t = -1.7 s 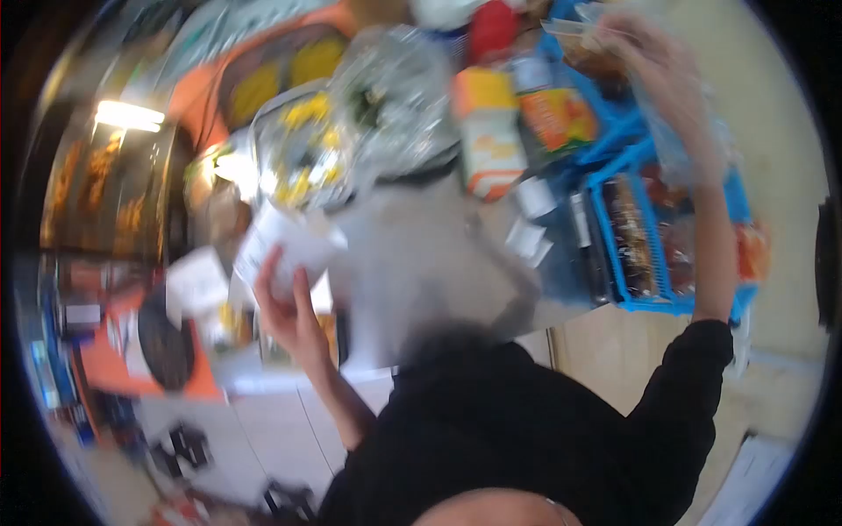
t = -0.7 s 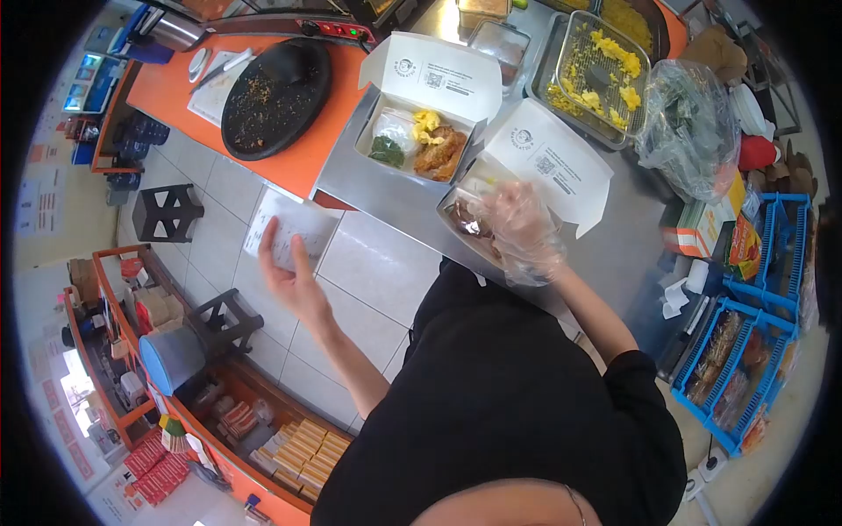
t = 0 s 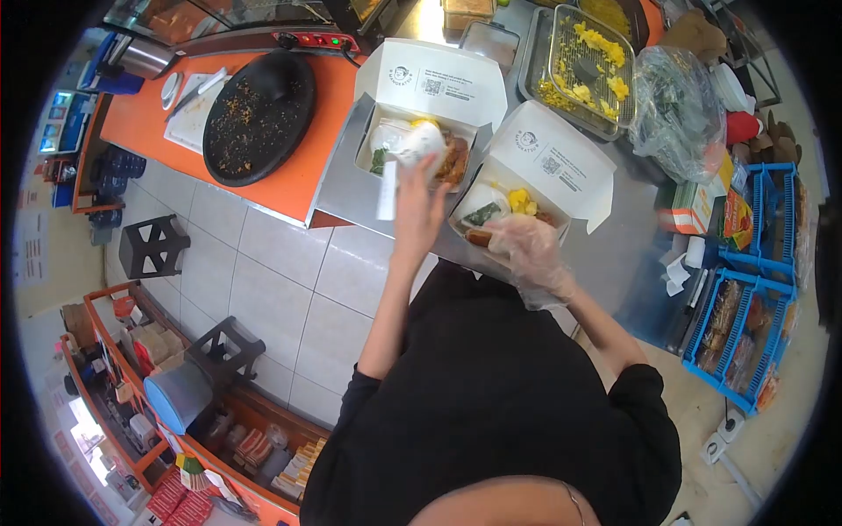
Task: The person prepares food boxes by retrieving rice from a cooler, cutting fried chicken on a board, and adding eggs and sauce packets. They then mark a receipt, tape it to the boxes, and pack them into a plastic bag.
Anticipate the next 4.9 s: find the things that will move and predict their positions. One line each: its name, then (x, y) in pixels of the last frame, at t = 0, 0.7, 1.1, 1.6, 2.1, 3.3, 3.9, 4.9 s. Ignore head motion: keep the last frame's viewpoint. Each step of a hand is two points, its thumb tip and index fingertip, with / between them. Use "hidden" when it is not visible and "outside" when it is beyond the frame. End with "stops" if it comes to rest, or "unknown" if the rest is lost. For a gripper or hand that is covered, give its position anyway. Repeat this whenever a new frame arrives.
long paper receipt: (408, 160) (435, 163) (300, 227) (485, 239) (609, 294) (599, 250) stops
small dark pen: hidden hidden hidden hidden hidden (616, 219) (589, 222) (594, 228)
left hand: (449, 188)/(433, 152) (478, 210)/(461, 160) (309, 222)/(288, 215) (494, 303)/(465, 238) (605, 277)/(612, 255) (606, 270)/(595, 209) (600, 268)/(588, 210) (602, 275)/(591, 224)
right hand: (500, 240)/(497, 228) (510, 229)/(507, 219) (406, 128)/(405, 119) (631, 212)/(634, 199) (643, 206)/(639, 178) (628, 228)/(623, 221) (600, 230)/(596, 221) (602, 241)/(599, 230)

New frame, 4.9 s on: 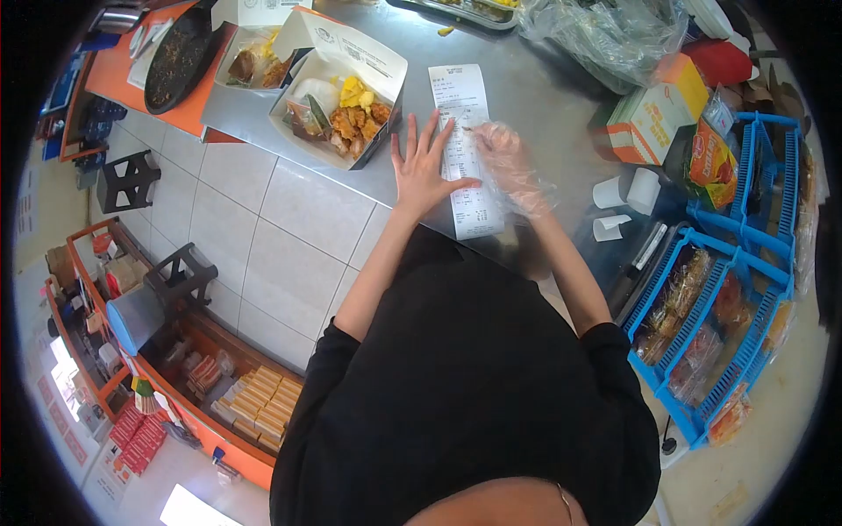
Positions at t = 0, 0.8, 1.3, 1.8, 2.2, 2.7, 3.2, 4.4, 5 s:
orange Mang Katsu food box: (337, 109) (337, 109) (337, 109) (337, 109) (337, 109) (337, 109) (339, 104) (359, 111) (355, 117)
small dark pen: (471, 129) (477, 171) (477, 184) (507, 166) (519, 163) (534, 158) stops
left hand: (477, 189)/(451, 118) (481, 207)/(461, 138) (477, 223)/(465, 150) (479, 225)/(466, 149) (542, 156)/(539, 141) (604, 59)/(584, 7) (267, 85)/(271, 74) (299, 96)/(298, 85) (300, 132)/(319, 96)
right hand: (476, 143)/(475, 131) (479, 172)/(479, 167) (482, 189)/(484, 185) (508, 177)/(510, 167) (642, 204)/(579, 156) (588, 214)/(604, 199) (406, 106)/(400, 89) (403, 138)/(414, 125) (362, 177)/(379, 142)

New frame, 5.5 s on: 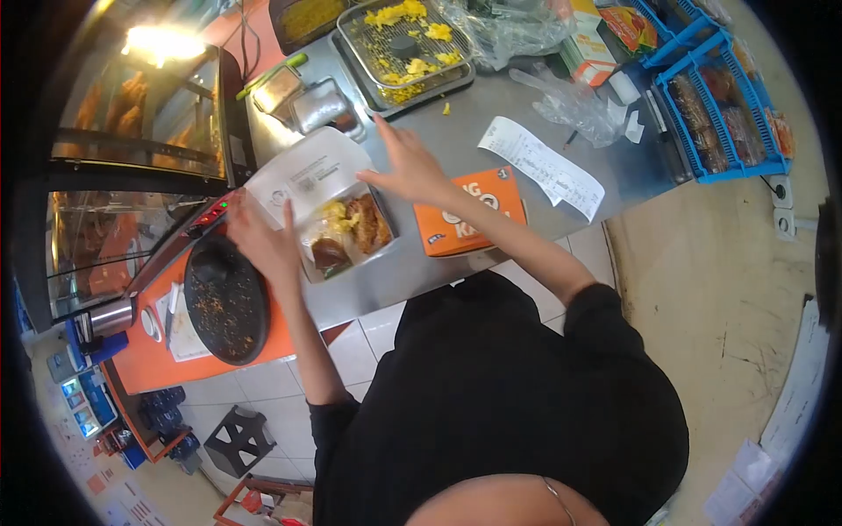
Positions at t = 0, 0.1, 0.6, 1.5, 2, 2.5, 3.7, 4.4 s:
long paper receipt: (543, 164) (543, 164) (543, 164) (543, 164) (543, 138) (571, 151) stops
white sticker backing strip: (553, 196) (553, 196) (553, 196) (553, 196) (529, 178) (539, 202) (415, 217) (428, 257)
left hand: (281, 203)/(267, 198) (259, 210)/(250, 202) (298, 263)/(291, 255) (319, 277)/(325, 263) (571, 217)/(542, 191) (546, 226)/(540, 216) (458, 251)/(437, 218) (443, 271)/(427, 252)
right hand: (375, 163)/(379, 134) (344, 157)/(343, 138) (386, 231)/(374, 203) (507, 213)/(501, 205) (553, 195)/(543, 162) (566, 214)/(568, 193) (494, 249)/(481, 243) (503, 261)/(492, 253)

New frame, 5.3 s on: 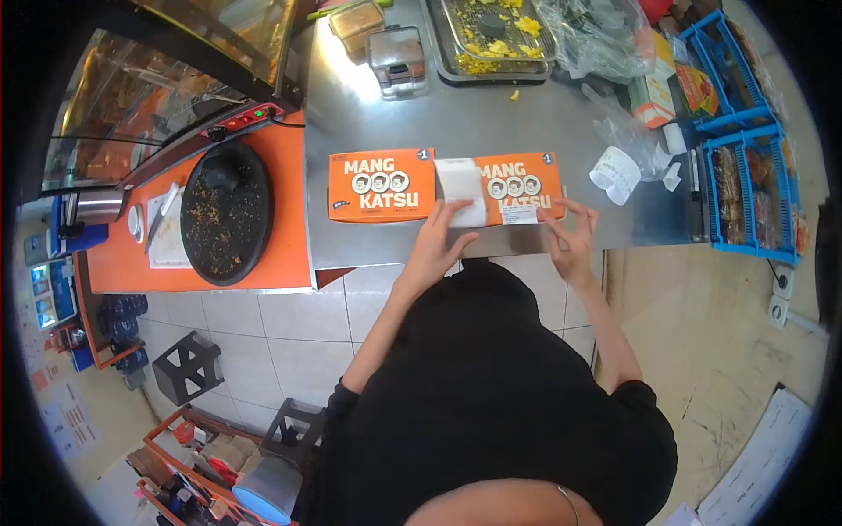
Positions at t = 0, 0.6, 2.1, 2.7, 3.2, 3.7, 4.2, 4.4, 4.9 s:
white sticker backing strip: (460, 192) (373, 270) (341, 180) (333, 172) (333, 169) (340, 169) (384, 194) (419, 201) (488, 225)
white printed order label: hidden (383, 262) (371, 234) hidden hidden (378, 209) stops
white order number sticker: hidden hidden hidden hidden hidden hidden (390, 179) (428, 184) (504, 212)
left hand: (474, 231)/(467, 198) (366, 263)/(367, 248) (354, 221)/(332, 186) (365, 205)/(333, 172) (368, 228)/(333, 175) (374, 216)/(338, 174) (383, 214)/(363, 197) (420, 221)/(413, 197) (488, 224)/(487, 209)
right hand: (548, 227)/(536, 207) (383, 262)/(373, 245) (385, 237)/(381, 233) (384, 194)/(393, 164) (382, 228)/(385, 221) (378, 205)/(387, 168) (400, 190)/(401, 160) (436, 198)/(440, 175) (517, 197)/(509, 198)

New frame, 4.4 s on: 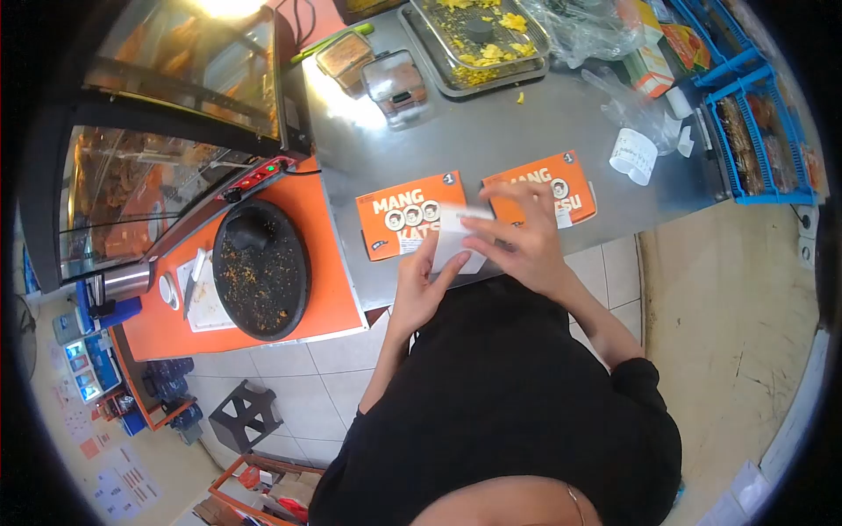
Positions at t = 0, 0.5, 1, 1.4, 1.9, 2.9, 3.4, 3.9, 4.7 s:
orange Mang Katsu food box: (539, 195) (539, 195) (539, 195) (539, 195) (539, 195) (539, 195) (400, 221) (417, 230) (495, 278)
orange Mang Katsu food box: (412, 216) (412, 216) (412, 216) (412, 216) (412, 216) (412, 216) (414, 242) (416, 266) hidden
long paper receipt: (633, 155) (633, 155) (633, 155) (633, 155) (633, 155) (271, 291) (339, 218) (344, 201) (543, 189)
white sticker backing strip: (460, 237) (526, 244) (544, 241) (490, 192) (584, 122) (594, 113) (594, 113) (594, 113) hidden
white printed order label: (553, 220) (553, 220) (553, 220) (553, 220) (553, 220) hidden hidden (421, 264) (460, 260)
white order number sticker: (466, 218) (541, 228) (570, 217) (567, 155) (555, 198) (530, 202) (384, 232) (406, 235) (494, 266)
left hand: (463, 254)/(452, 232) (529, 243)/(525, 228) (542, 237)/(538, 224) (499, 190)/(488, 174) (593, 108)/(567, 98) (299, 297)/(281, 283) (335, 228)/(357, 219) (357, 227)/(379, 221) (533, 283)/(542, 282)
right hand: (478, 233)/(477, 210) (551, 211)/(543, 213) (566, 220)/(563, 211) (578, 165)/(577, 159) (595, 200)/(593, 178) (558, 231)/(501, 174) (416, 254)/(364, 197) (475, 207)/(479, 190) (499, 398)/(507, 369)

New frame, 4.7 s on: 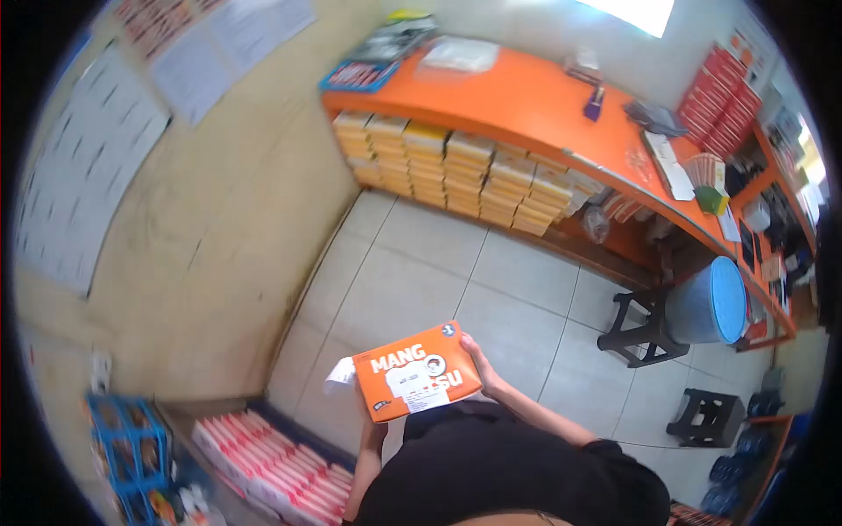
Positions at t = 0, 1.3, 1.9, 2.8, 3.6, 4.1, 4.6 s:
orange Mang Katsu food box: (416, 371) (513, 164) stops
long paper receipt: (341, 376) (472, 162) stops
white printed order label: (426, 398) hidden hidden hidden (509, 165) stops
white order number sticker: (409, 379) (511, 153) stops
clear plastic bag: hidden hidden (388, 93) (392, 94) (421, 83) (411, 105) (380, 106)
left hand: (397, 345)/(396, 330) (382, 124)/(384, 109) (389, 107)/(389, 98) (367, 74)/(375, 71) (395, 81)/(394, 81) (345, 87)/(338, 95) (340, 60)/(340, 63)
right hand: (492, 291)/(474, 295) (444, 104)/(443, 105) (392, 87)/(392, 86) (459, 85)/(478, 88) (413, 102)/(416, 96) (474, 113)/(480, 110) (400, 132)/(400, 123)

